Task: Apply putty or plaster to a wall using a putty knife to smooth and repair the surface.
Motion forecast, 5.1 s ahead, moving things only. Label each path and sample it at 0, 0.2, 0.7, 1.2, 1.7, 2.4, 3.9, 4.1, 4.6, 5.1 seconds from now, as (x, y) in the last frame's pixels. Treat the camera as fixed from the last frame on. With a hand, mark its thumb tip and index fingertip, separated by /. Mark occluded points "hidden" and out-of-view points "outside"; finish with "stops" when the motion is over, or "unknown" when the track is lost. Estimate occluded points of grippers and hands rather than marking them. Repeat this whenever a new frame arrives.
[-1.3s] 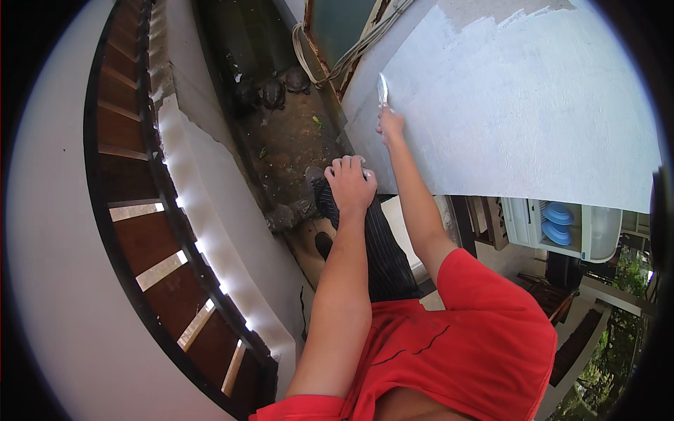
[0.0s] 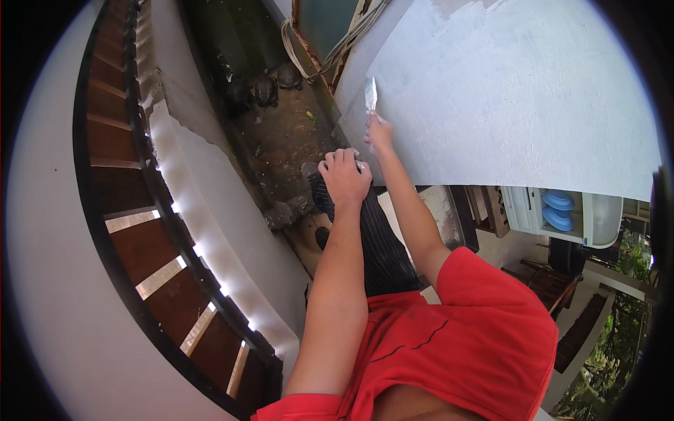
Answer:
white-coated flat paintbrush: (372, 100) (377, 108) (372, 98) (360, 102) (375, 118) (378, 97) (379, 121) (358, 105) (373, 130) (375, 105)
right hand: (371, 112)/(364, 116) (376, 118)/(369, 122) (371, 109)/(366, 113) (364, 110)/(361, 117) (377, 127)/(369, 132) (375, 108)/(371, 115) (384, 131)/(373, 135) (362, 115)/(352, 122) (372, 138)/(364, 145) (374, 116)/(367, 128)

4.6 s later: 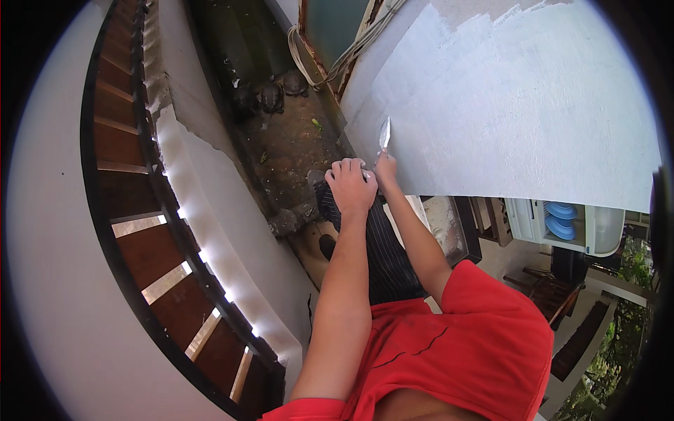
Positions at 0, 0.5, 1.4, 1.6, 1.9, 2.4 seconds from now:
white-coated flat paintbrush: (384, 138) (387, 113) (393, 136) (381, 137) (381, 177) hidden
left hand: (364, 173)/(360, 166) (374, 173)/(369, 165) (367, 172)/(362, 165) (371, 173)/(365, 165) (372, 169)/(368, 162) (378, 173)/(374, 164)
right hand: (383, 146)/(374, 152) (386, 124)/(378, 135) (393, 148)/(382, 157) (386, 150)/(376, 161) (390, 186)/(387, 194) (392, 245)/(399, 248)

